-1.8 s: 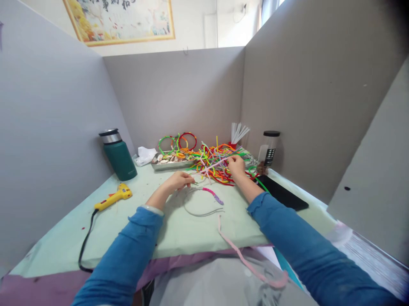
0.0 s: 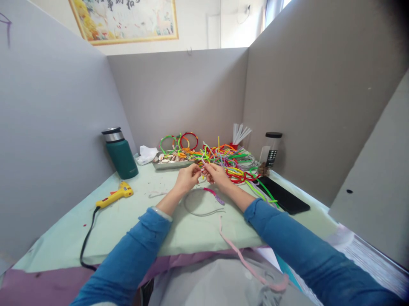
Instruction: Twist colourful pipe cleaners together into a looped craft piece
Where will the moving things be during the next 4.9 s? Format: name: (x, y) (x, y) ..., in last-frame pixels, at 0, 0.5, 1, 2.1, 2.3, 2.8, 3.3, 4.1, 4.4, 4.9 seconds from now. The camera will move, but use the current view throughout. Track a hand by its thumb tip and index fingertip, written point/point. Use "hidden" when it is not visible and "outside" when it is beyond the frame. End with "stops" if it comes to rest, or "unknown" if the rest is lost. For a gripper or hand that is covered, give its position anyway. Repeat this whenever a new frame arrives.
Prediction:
left hand: (201, 172)/(201, 173) (201, 173)/(201, 174) (200, 175)/(201, 176) (201, 177)/(201, 178) (201, 174)/(202, 177) (201, 176)/(198, 177) (200, 173)/(201, 175) (198, 180)/(200, 181) (201, 176)/(197, 179) (199, 174)/(199, 174)
right hand: (205, 166)/(203, 171) (203, 172)/(205, 175) (204, 176)/(206, 176) (203, 177)/(207, 177) (203, 175)/(205, 175) (203, 174)/(200, 174) (201, 173)/(204, 176) (204, 180)/(204, 180) (203, 175)/(202, 176) (202, 172)/(203, 176)

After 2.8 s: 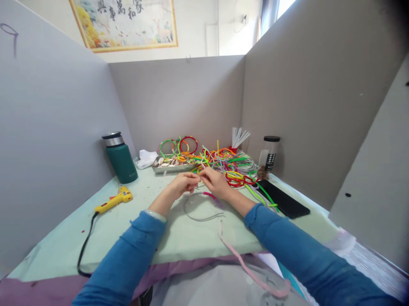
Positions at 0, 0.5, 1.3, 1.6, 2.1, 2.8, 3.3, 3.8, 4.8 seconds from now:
pale pink pipe cleaner: (199, 176) (201, 177) (201, 178) (200, 178) (200, 177) (202, 179) (204, 179) (201, 180) (185, 173)
left hand: (200, 180)/(198, 182) (200, 177)/(201, 179) (198, 184)/(200, 186) (201, 181)/(197, 183) (199, 178)/(199, 179) (201, 180)/(200, 182) (202, 180)/(203, 182) (200, 183)/(199, 185) (170, 166)/(169, 166)
right hand: (203, 178)/(200, 178) (201, 177)/(204, 180) (204, 184)/(204, 185) (203, 179)/(202, 181) (202, 176)/(203, 180) (203, 181)/(206, 181) (206, 181)/(208, 181) (204, 183)/(204, 184) (202, 186)/(203, 188)

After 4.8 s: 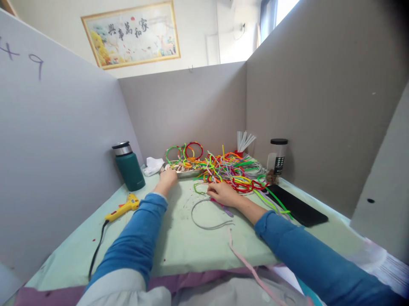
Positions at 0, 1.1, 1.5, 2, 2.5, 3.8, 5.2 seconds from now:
pale pink pipe cleaner: (192, 179) (196, 177) (194, 181) (194, 180) (205, 179) (204, 175) (215, 170)
left hand: (176, 172)/(176, 173) (173, 158)/(174, 161) (167, 169)/(164, 172) (164, 170)/(160, 171) (209, 175)/(207, 175) (206, 175)/(206, 177) (213, 183)/(212, 185)
right hand: (209, 192)/(210, 194) (211, 181)/(213, 185) (216, 182)/(216, 188) (217, 181)/(217, 186) (214, 178)/(214, 184) (210, 182)/(213, 188) (213, 179)/(215, 182)

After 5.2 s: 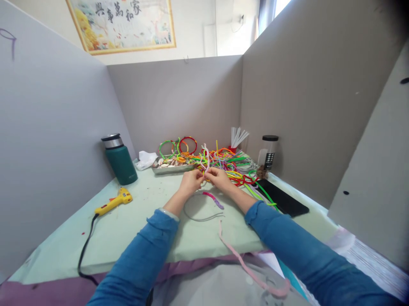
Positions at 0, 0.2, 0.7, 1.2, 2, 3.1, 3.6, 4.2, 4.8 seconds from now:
pale pink pipe cleaner: (207, 165) (210, 165) (211, 155) (213, 160) (223, 163) (230, 167) (224, 162) (213, 165) (213, 163)
right hand: (205, 174)/(207, 177) (206, 172)/(207, 176) (205, 173)/(207, 176) (205, 171)/(207, 175) (205, 172)/(206, 174) (205, 172)/(206, 175) (213, 165)/(211, 168) (203, 174)/(204, 177) (204, 173)/(207, 177)

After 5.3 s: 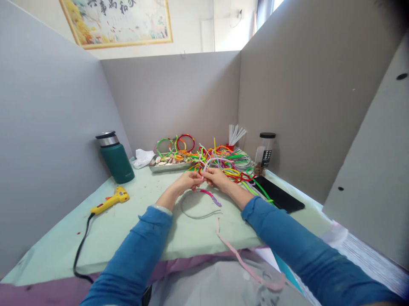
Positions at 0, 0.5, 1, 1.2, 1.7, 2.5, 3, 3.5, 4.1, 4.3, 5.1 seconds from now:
thin headband with pink and purple wrapping: (201, 203) (201, 203) (201, 204) (201, 198) (200, 195) stops
left hand: (206, 180)/(201, 183) (204, 180)/(199, 180) (198, 191)/(200, 191) (197, 185)/(201, 185) (200, 181)/(202, 179) stops

